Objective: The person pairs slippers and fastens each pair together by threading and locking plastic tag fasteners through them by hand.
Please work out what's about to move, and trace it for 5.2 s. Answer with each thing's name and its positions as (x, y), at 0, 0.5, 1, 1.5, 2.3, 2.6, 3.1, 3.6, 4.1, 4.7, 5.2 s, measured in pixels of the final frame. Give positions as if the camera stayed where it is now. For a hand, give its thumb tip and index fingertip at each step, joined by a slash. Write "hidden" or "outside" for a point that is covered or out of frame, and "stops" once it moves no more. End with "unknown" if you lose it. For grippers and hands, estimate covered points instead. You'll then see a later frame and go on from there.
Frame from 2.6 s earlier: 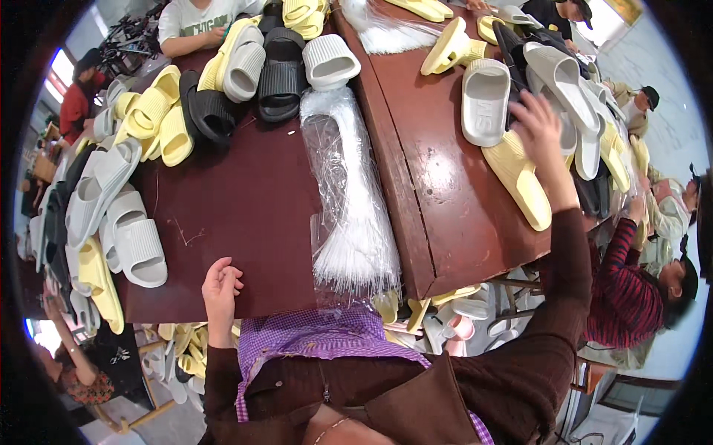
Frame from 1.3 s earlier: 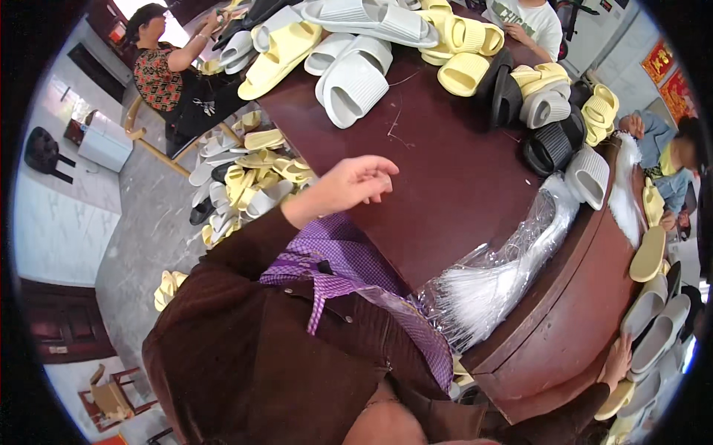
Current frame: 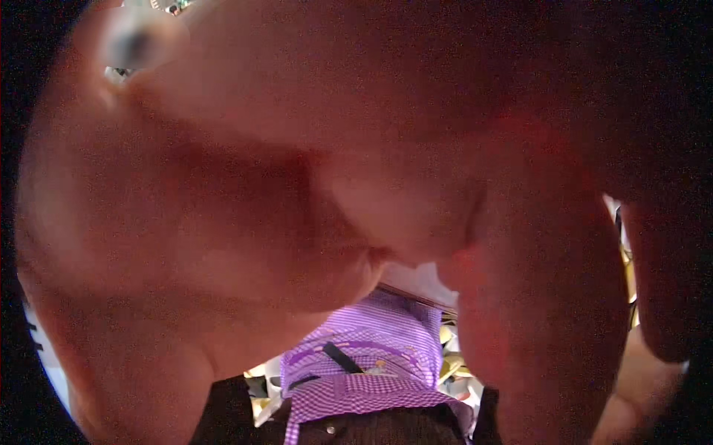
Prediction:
grey ribbed slipper: (320, 157) (320, 157) (320, 157) (314, 154) (361, 218) (375, 251) (363, 267) (482, 262) (451, 231) stops
grey ribbed slipper: (312, 118) (312, 118) (312, 118) (311, 114) (352, 162) (342, 192) (302, 216) (302, 198) (381, 191) stops

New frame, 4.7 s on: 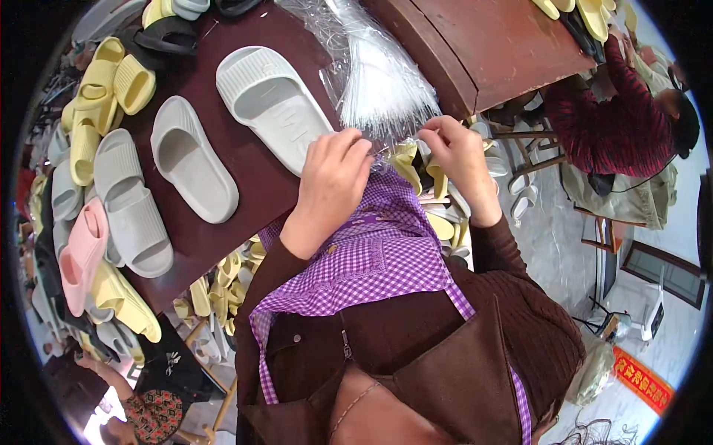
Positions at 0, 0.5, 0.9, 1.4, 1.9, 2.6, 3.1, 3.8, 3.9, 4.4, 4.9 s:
thin plastic tag fastener: hidden hidden hidden hidden hidden (328, 143) (304, 158) (265, 184) (265, 181) (278, 167) (243, 116)
left hand: (367, 163)/(367, 145) (373, 168)/(373, 151) (372, 171)/(372, 154) (368, 169)/(370, 151) (384, 165)/(391, 149) (302, 156)/(312, 154) (165, 269)/(169, 262) (255, 236)/(261, 229) (242, 253)/(244, 246) (264, 202)/(256, 211) (259, 144)/(253, 155)
right hand: (425, 134)/(429, 130) (404, 121)/(417, 117) (398, 96)/(409, 97) (412, 105)/(418, 107) (423, 204)/(426, 204) (370, 133)/(352, 69) (374, 124)/(357, 66) (278, 166)/(266, 161) (289, 141)/(281, 135) (277, 114)/(277, 112) (262, 53)/(264, 51)

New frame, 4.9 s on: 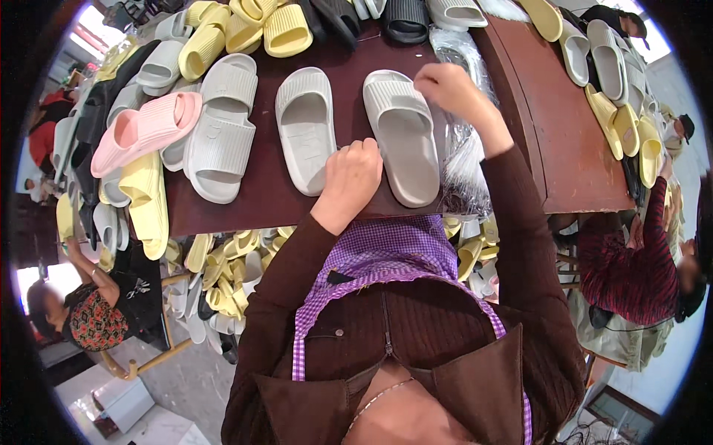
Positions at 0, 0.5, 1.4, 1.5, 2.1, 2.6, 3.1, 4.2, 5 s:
thin plastic tag fastener: (377, 125) (382, 122) (351, 126) (346, 126) (336, 99) (339, 99) (342, 117) (352, 77) (349, 81)
left hand: (376, 154)/(367, 159) (380, 160)/(377, 164) (332, 125)/(327, 123) (329, 125)/(325, 122) (326, 115)/(325, 113) (328, 111)/(327, 108) (329, 128)/(329, 110) (346, 77)/(352, 79) (345, 79)/(347, 82)
right hand: (418, 88)/(416, 87) (400, 76)/(405, 69) (362, 53)/(361, 56) (349, 53)/(348, 55) (306, 71)/(308, 71) (308, 64)/(309, 66) (359, 43)/(358, 46) (360, 81)/(354, 79) (354, 86)/(351, 85)

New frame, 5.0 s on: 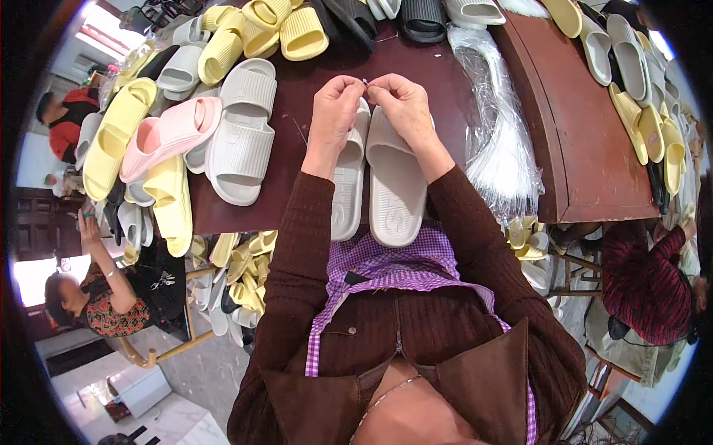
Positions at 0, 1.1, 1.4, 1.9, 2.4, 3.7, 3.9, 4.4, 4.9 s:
grey ribbed slipper: (396, 180) (396, 180) (396, 180) (427, 120) (635, 73) (630, 108) stops
grey ribbed slipper: (349, 178) (349, 178) (349, 178) (360, 149) (613, 89) (605, 114) stops
grey ribbed slipper: (239, 156) (239, 156) (239, 156) (239, 156) (239, 156) (332, 166) (338, 169) (350, 163) (361, 156)
grey ribbed slipper: (250, 93) (250, 93) (250, 93) (250, 93) (250, 93) (302, 117) (299, 94) (312, 85) (332, 76)
thin plastic tag fastener: (365, 85) (364, 81) (367, 99) hidden hidden hidden hidden hidden hidden
left hand: (360, 83)/(363, 86) (348, 87)/(354, 88) (294, 138)/(293, 131) (312, 155)/(316, 145) (219, 213)/(201, 211) (317, 200)/(313, 188) (315, 195)/(311, 185) (330, 185)/(327, 178) (340, 177)/(337, 170)
right hand: (371, 89)/(368, 89) (380, 83)/(379, 82) (392, 170)/(393, 155) (384, 128)/(398, 127) (650, 92)/(651, 85) (370, 196)/(363, 183) (373, 199)/(367, 179) (385, 194)/(375, 174) (393, 193)/(382, 175)

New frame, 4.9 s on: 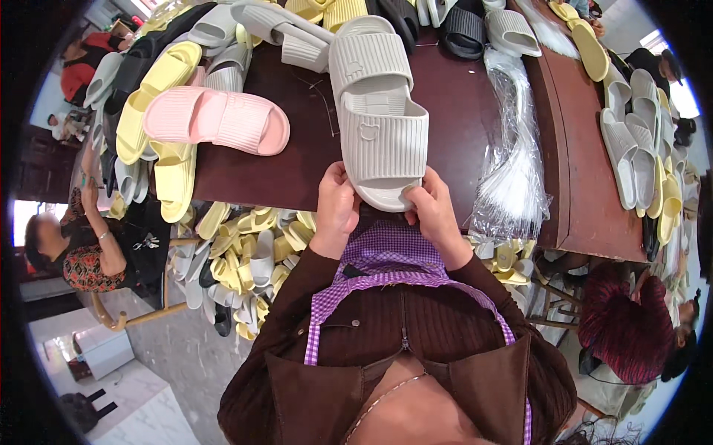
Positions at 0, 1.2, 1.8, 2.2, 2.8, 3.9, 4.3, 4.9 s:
grey ribbed slipper: (383, 150) (430, 156) stops
grey ribbed slipper: (371, 67) (369, 140) stops
thin plastic tag fastener: hidden hidden hidden hidden (485, 186) (401, 213) (407, 224) (503, 188)
left hand: (359, 166)/(357, 159) (336, 210)/(332, 194) (465, 221)/(460, 215) (464, 207)/(465, 207) (473, 210)/(468, 209) (363, 237)/(361, 238) (365, 241)/(368, 241) (437, 197)/(444, 189)
right hand: (410, 191)/(401, 173) (472, 51)/(473, 33) (511, 220)/(511, 211) (503, 202)/(502, 187) (502, 193)/(498, 175) (449, 204)/(448, 191) (437, 194)/(443, 183) (499, 187)/(481, 197)

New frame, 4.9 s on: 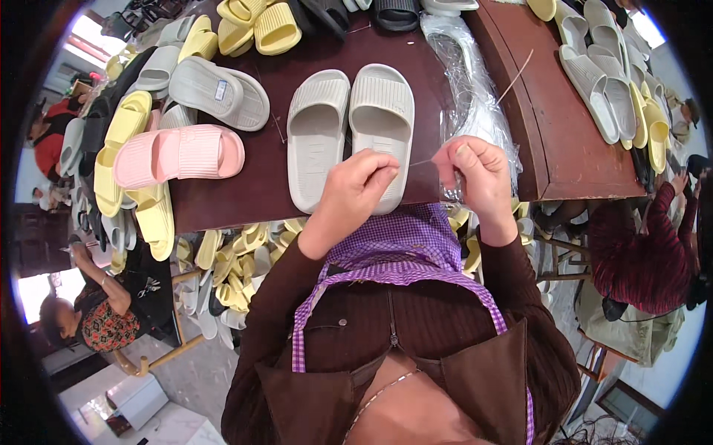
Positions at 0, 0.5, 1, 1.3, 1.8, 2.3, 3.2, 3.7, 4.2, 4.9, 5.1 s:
thin plastic tag fastener: (457, 150) (391, 207) (385, 138) (386, 124) (369, 125) (351, 120) (336, 57) (322, 56) (329, 58) (338, 58) (336, 66)
left hand: (390, 176)/(396, 167) (360, 225)/(354, 224) (367, 159)/(356, 164) (365, 143)/(355, 146) (347, 136)/(334, 135) (336, 137)/(330, 135) (336, 128)/(335, 122) (337, 125)/(337, 119) (315, 69)/(310, 64) (325, 63)/(327, 64) (329, 64)/(330, 65)
right hand: (450, 149)/(434, 165) (391, 180)/(398, 202) (393, 126)/(398, 133) (409, 72)/(419, 80) (388, 58)/(391, 59) (381, 63)/(382, 67) (334, 61)/(336, 66) (327, 67)/(328, 69) (333, 64)/(330, 67) (344, 65)/(341, 69) (342, 69)/(343, 73)

